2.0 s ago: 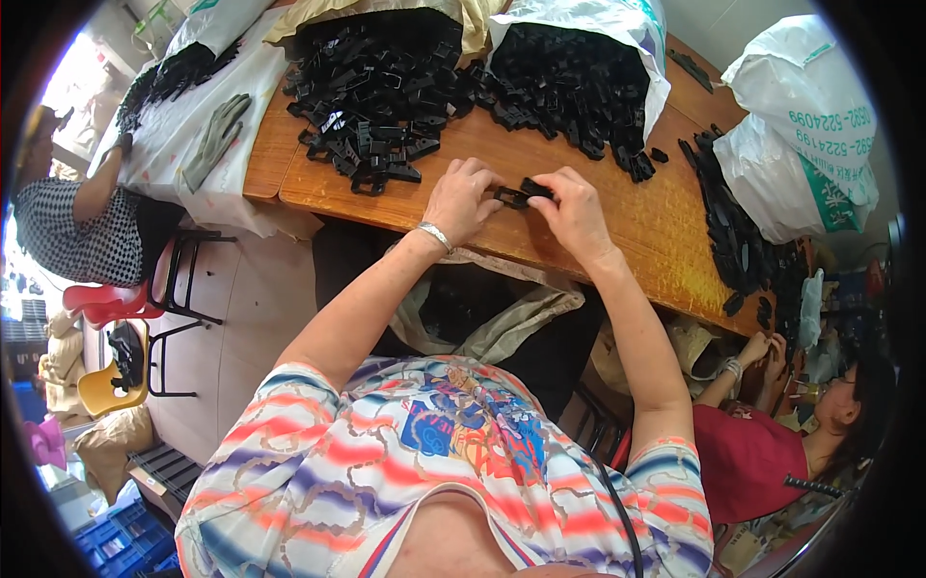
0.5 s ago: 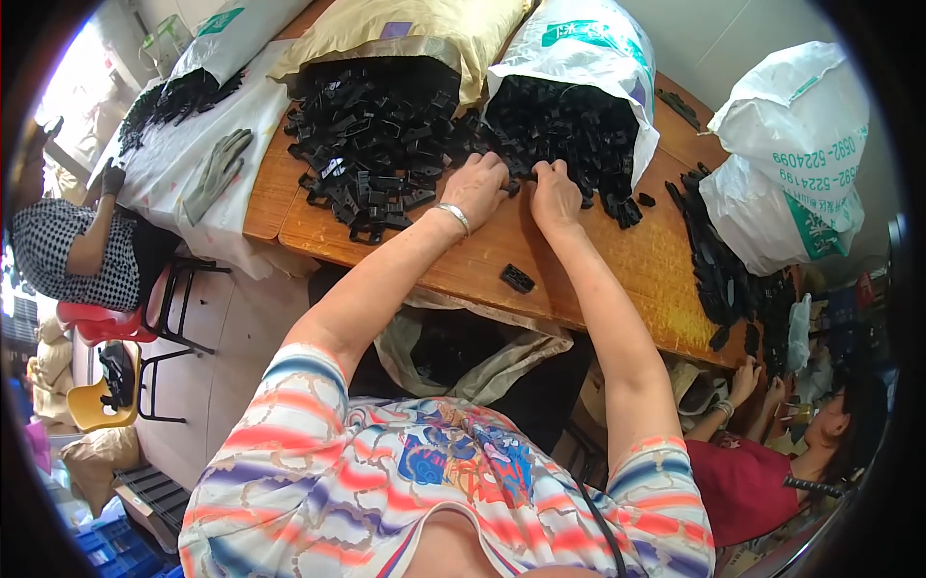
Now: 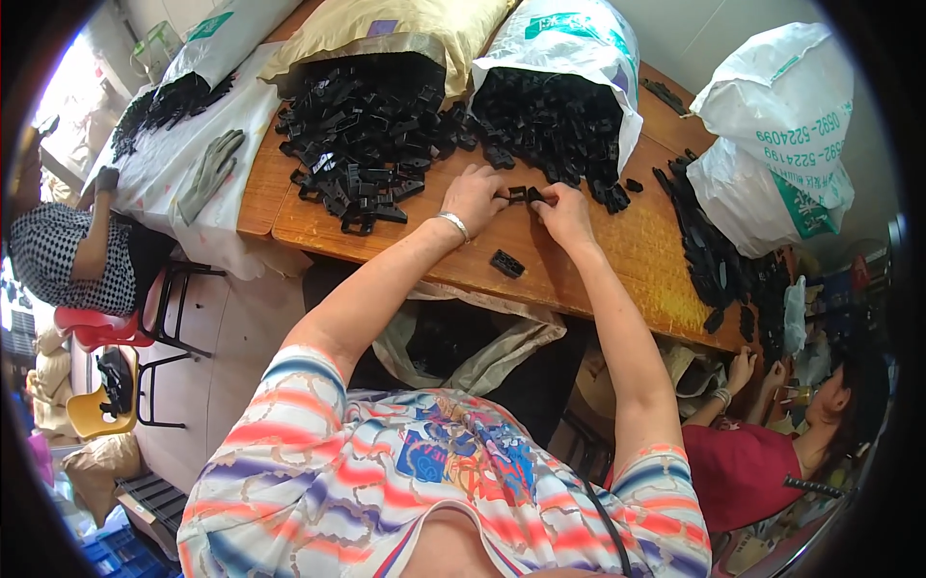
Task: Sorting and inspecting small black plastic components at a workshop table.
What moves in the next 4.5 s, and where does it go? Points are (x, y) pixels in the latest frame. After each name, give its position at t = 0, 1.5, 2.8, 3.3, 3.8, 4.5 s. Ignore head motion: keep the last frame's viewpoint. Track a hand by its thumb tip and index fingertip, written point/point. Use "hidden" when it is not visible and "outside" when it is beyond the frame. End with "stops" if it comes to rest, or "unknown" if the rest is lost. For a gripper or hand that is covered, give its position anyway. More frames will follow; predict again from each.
black plastic buckle frame: (506, 264) (506, 264) (506, 264) (506, 264) (506, 264) (453, 296)
black plastic buckle frame: (515, 194) (504, 225) (510, 245) (510, 245) (510, 245) (469, 279)
small black plastic insert: hidden hidden (560, 217) (536, 217) hidden hidden
left hand: (502, 200)/(500, 194) (484, 161)/(499, 150) (520, 207)/(532, 205) (517, 224)/(522, 204) (465, 218)/(475, 200) (444, 223)/(450, 174)
right hand: (536, 201)/(542, 192) (522, 236)/(510, 220) (555, 225)/(568, 215) (529, 221)/(532, 207) (530, 226)/(531, 211) (457, 305)/(452, 278)

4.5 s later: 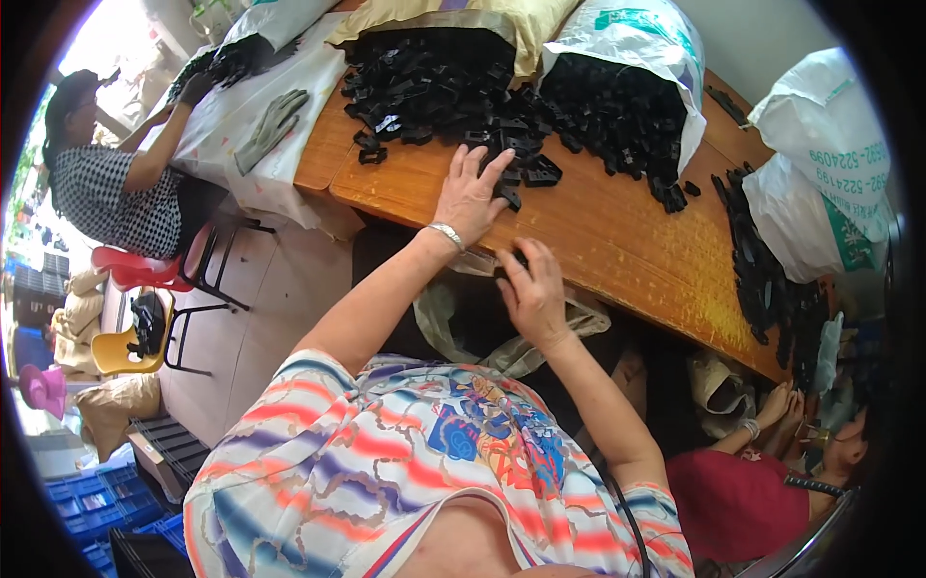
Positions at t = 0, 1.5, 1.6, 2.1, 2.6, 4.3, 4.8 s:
black plastic buckle frame: hidden (544, 191) (554, 197) (517, 196) (506, 210) (508, 287) hidden
small black plastic insert: hidden hidden hidden (640, 216) (567, 243) hidden hidden
black plastic buckle frame: hidden (571, 170) (571, 170) (571, 170) (571, 170) (546, 205) (545, 218)
left hand: (501, 200)/(511, 152) (540, 194)/(552, 181) (548, 198)/(561, 185) (519, 203)/(525, 185) (504, 216)/(510, 188) (517, 208)/(539, 198) (527, 213)/(534, 208)
right hand: (504, 282)/(504, 253) (591, 180)/(586, 161) (638, 190)/(635, 177) (637, 217)/(649, 206) (567, 250)/(573, 233) (520, 302)/(519, 281) (635, 200)/(632, 191)

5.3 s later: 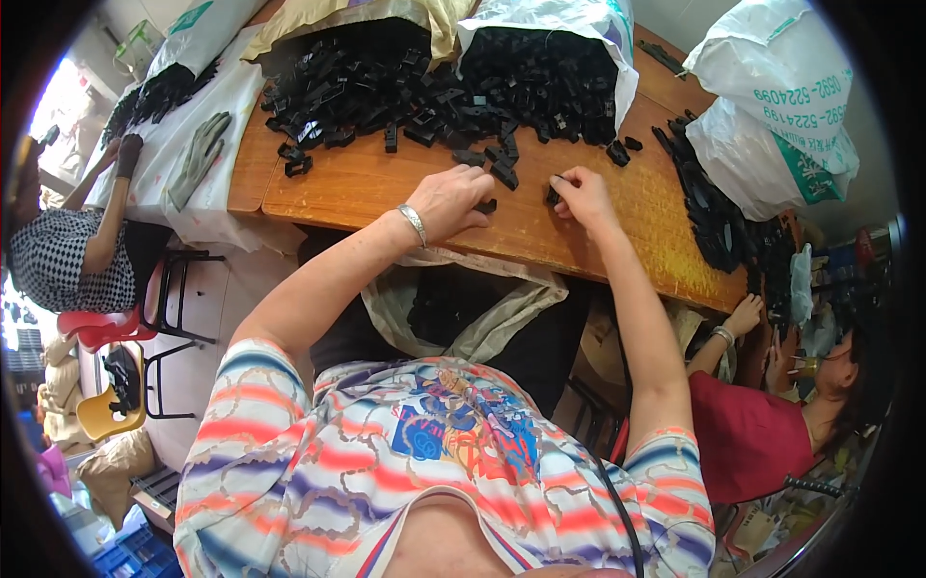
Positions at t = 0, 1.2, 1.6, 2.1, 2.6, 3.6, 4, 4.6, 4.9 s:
small black plastic insert: (554, 194) (491, 206) hidden hidden hidden hidden hidden hidden hidden
black plastic buckle frame: (469, 158) (469, 158) (469, 158) (473, 166) (481, 204) (478, 206) (473, 204) hidden hidden
small black plastic insert: hidden hidden hidden hidden (610, 152) (496, 208) hidden hidden hidden
black plastic buckle frame: hidden hidden hidden hidden hidden (505, 171) (505, 171) (502, 178) (496, 199)
left hand: (481, 223)/(481, 200) (470, 215)/(468, 198) (458, 214)/(467, 204) (470, 174)/(464, 164) (474, 206)/(478, 189) (468, 214)/(469, 197) (464, 211)/(468, 195) (492, 178)/(502, 167) (483, 188)/(485, 189)
right hand: (551, 176)/(555, 184) (503, 216)/(498, 203) (495, 231)/(489, 207) (546, 214)/(546, 217) (605, 160)/(616, 155) (489, 214)/(489, 199) (492, 223)/(485, 197) (483, 268)/(486, 264) (618, 169)/(620, 164)

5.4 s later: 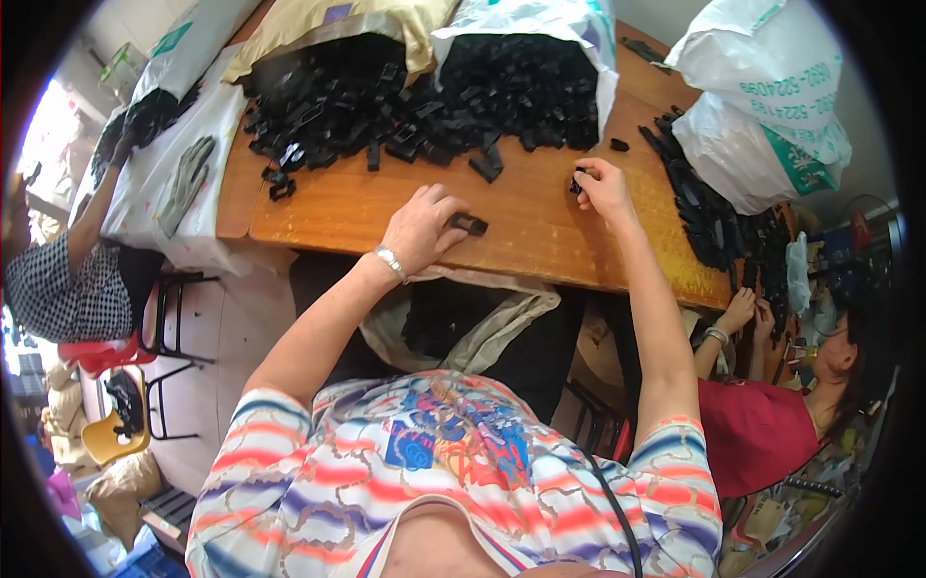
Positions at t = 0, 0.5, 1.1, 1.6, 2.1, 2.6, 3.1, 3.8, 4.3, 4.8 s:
small black plastic insert: (577, 182) (546, 208) (478, 219) hidden hidden hidden hidden hidden hidden hidden
black plastic buckle frame: hidden hidden hidden hidden (482, 159) (482, 193) (477, 218) (469, 214) (468, 216) hidden
small black plastic insert: (619, 144) (619, 144) (619, 144) (619, 144) (619, 144) (613, 144) (544, 208) (486, 208) hidden hidden
left hand: (459, 232)/(462, 210) (452, 228)/(452, 207) (457, 226)/(456, 208) (442, 229)/(457, 215) (482, 171)/(474, 164) (466, 199)/(477, 196) (457, 219)/(464, 217) (457, 222)/(456, 204) (460, 222)/(457, 205) (471, 182)/(477, 164)
right hand: (575, 172)/(573, 170) (551, 207)/(553, 190) (478, 225)/(478, 209) (480, 241)/(470, 225) (507, 258)/(510, 258) (621, 147)/(614, 138) (544, 190)/(550, 204) (490, 214)/(492, 200) (489, 228)/(481, 206) (460, 303)/(458, 283)

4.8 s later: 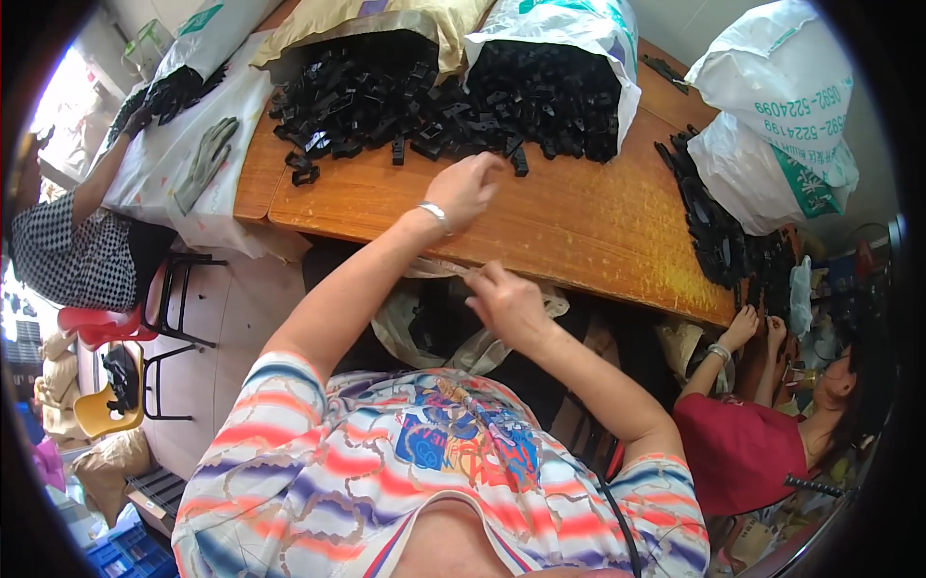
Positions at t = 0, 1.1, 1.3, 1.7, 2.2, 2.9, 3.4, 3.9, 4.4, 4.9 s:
small black plastic insert: hidden (526, 180) (522, 182) (501, 200) hidden hidden hidden hidden hidden hidden
small black plastic insert: hidden hidden hidden hidden hidden hidden hidden (546, 172) (549, 199) (516, 209)
left hand: (492, 184)/(498, 167) (488, 213)/(488, 193) (487, 207)/(488, 192) (488, 210)/(487, 194) (487, 215)/(488, 196) (457, 151)/(458, 147) (495, 215)/(499, 189) (488, 221)/(490, 200) (495, 218)/(493, 202) (494, 217)/(493, 201)
right hand: (472, 301)/(472, 281) (528, 189)/(527, 174) (520, 195)/(524, 177) (508, 206)/(502, 191) (508, 211)/(501, 198) (463, 303)/(461, 283) (560, 173)/(563, 165) (547, 176)/(554, 166) (551, 201)/(553, 195) (518, 214)/(515, 205)

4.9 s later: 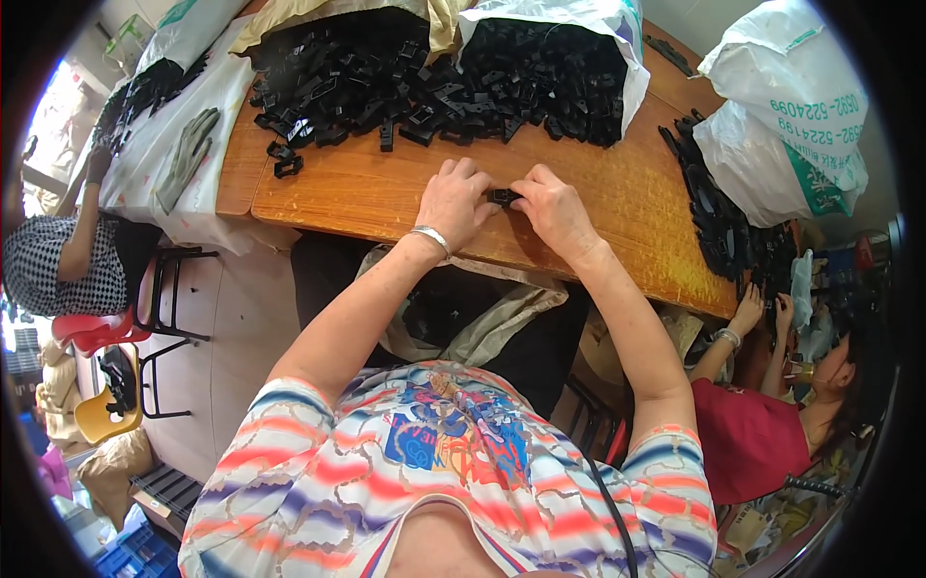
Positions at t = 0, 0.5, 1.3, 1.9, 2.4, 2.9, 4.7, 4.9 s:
black plastic buckle frame: (499, 197) (492, 222) hidden hidden hidden hidden hidden hidden
small black plastic insert: hidden hidden (553, 126) (514, 155) (506, 188) (503, 203) hidden hidden
small black plastic insert: hidden hidden hidden hidden hidden hidden (556, 127) (549, 149)
left hand: (491, 204)/(489, 187) (468, 196)/(484, 186) (496, 218)/(497, 206) (468, 178)/(469, 165) (492, 188)/(491, 171) (484, 211)/(485, 191) (502, 194)/(500, 191) (504, 203)/(502, 198)
right hand: (516, 201)/(513, 191) (503, 233)/(504, 216) (551, 132)/(556, 123) (512, 165)/(514, 148) (503, 199)/(506, 179) (508, 207)/(507, 191) (553, 133)/(565, 122) (542, 161)/(562, 151)

